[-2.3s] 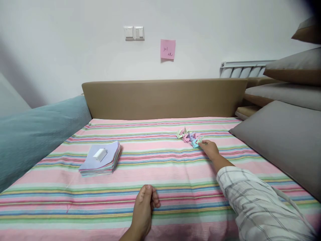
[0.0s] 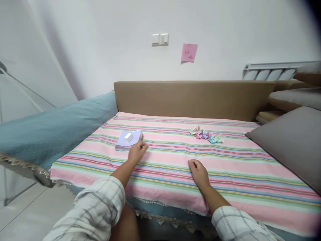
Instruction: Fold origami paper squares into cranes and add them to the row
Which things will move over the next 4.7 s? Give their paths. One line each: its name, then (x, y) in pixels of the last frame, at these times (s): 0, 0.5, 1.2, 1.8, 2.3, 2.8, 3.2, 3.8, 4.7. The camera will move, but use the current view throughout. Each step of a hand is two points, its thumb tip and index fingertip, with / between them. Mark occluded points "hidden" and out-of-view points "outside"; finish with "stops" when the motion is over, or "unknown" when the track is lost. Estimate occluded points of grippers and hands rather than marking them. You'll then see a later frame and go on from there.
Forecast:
lavender origami paper square: (129, 139) (131, 136) (132, 136) (137, 127) (135, 135) (161, 148) (174, 167) (175, 171) (174, 165)
left hand: (148, 146)/(147, 148) (135, 145)/(133, 144) (134, 143)/(133, 139) (129, 126)/(128, 127) (129, 129)/(127, 130) (161, 161)/(165, 155) (174, 183)/(179, 176) (161, 173)/(165, 166) (160, 169)/(159, 168)
right hand: (190, 161)/(188, 163) (188, 162)/(186, 165) (188, 162)/(186, 164) (188, 161)/(187, 164) (188, 162)/(187, 165) (188, 164)/(186, 163) (193, 176)/(191, 163) (193, 174)/(186, 167) (192, 172)/(189, 171)

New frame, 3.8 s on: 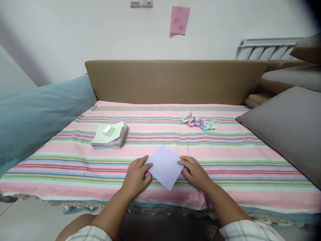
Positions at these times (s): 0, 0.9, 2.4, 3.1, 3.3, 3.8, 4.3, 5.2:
lavender origami paper square: (165, 167) (164, 160) stops
left hand: (148, 173)/(153, 164) (147, 168)/(147, 166) (148, 165)/(151, 161) (174, 190)/(174, 170) stops
right hand: (185, 169)/(177, 162) (184, 167)/(181, 166) (183, 163)/(186, 166) (177, 173)/(170, 170) (175, 174)/(168, 170) (178, 168)/(174, 166) (187, 162)/(183, 161) (181, 166)/(182, 161)

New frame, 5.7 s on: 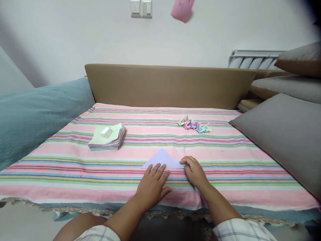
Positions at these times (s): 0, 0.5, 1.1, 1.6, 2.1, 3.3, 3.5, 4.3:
lavender origami paper square: (162, 159) (161, 159) (162, 161) (163, 161) (162, 161) (164, 170) stops
right hand: (188, 167)/(180, 164) (177, 170)/(170, 168) (185, 169)/(177, 170) (187, 163)/(183, 163) (180, 168)/(179, 167) (185, 171)/(176, 169) (183, 168)/(176, 168) (181, 177)/(172, 169)

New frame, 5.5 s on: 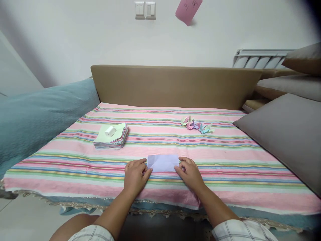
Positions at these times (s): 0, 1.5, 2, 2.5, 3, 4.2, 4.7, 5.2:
lavender origami paper square: (164, 163) (163, 163) (163, 164) (162, 164) (163, 164) (166, 169) (164, 172) (164, 171)
left hand: (150, 169)/(146, 174) (162, 181)/(164, 172) (152, 174)/(153, 173) (149, 170)/(147, 168) (150, 171)/(148, 162) (154, 178)/(157, 176) (146, 174)/(153, 169) (147, 175)/(152, 173)
right hand: (176, 167)/(181, 172) (170, 178)/(167, 173) (174, 171)/(174, 174) (176, 169)/(179, 172) (176, 169)/(178, 167) (180, 172)/(175, 173) (176, 178)/(170, 181) (179, 178)/(173, 173)

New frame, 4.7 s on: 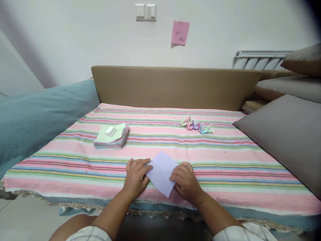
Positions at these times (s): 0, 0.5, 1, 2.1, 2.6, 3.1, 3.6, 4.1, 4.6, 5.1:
lavender origami paper square: (164, 173) (163, 172) (162, 163) stops
left hand: (146, 174)/(152, 170) (146, 175)/(151, 173) (149, 171)/(147, 172) (146, 168)/(147, 163) (161, 181)/(163, 179) (161, 181)/(163, 180) (160, 181)/(162, 180) (161, 182)/(163, 180) (158, 181)/(160, 180) (148, 175)/(148, 175)
right hand: (175, 179)/(170, 181) (178, 178)/(173, 173) (177, 172)/(177, 172) (179, 167)/(182, 170) (179, 167)/(181, 168) (174, 173)/(171, 167) (169, 179)/(166, 172) (179, 173)/(177, 174) (182, 171)/(182, 175) (182, 171)/(183, 175)

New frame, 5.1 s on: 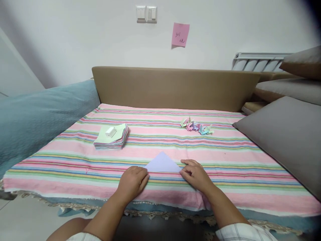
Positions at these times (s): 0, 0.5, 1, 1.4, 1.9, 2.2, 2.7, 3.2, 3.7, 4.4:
lavender origami paper square: (162, 164) (163, 164) (164, 164) (163, 168) (163, 175) (163, 174) (164, 167) (164, 173) (165, 171) (165, 167)
left hand: (148, 176)/(148, 176) (147, 169)/(146, 165) (146, 169)/(147, 168) (142, 168)/(145, 171) (151, 187)/(156, 182) (157, 194)/(160, 185) (149, 179)/(154, 178) (147, 184)/(153, 184) (146, 179)/(155, 173) (152, 173)/(147, 177)
right hand: (182, 171)/(183, 176) (180, 172)/(178, 164) (181, 172)/(179, 168) (185, 174)/(178, 174) (184, 173)/(175, 172) (185, 174)/(175, 170) (184, 179)/(181, 179) (183, 176)/(174, 172) (183, 177)/(174, 171) (178, 172)/(184, 178)

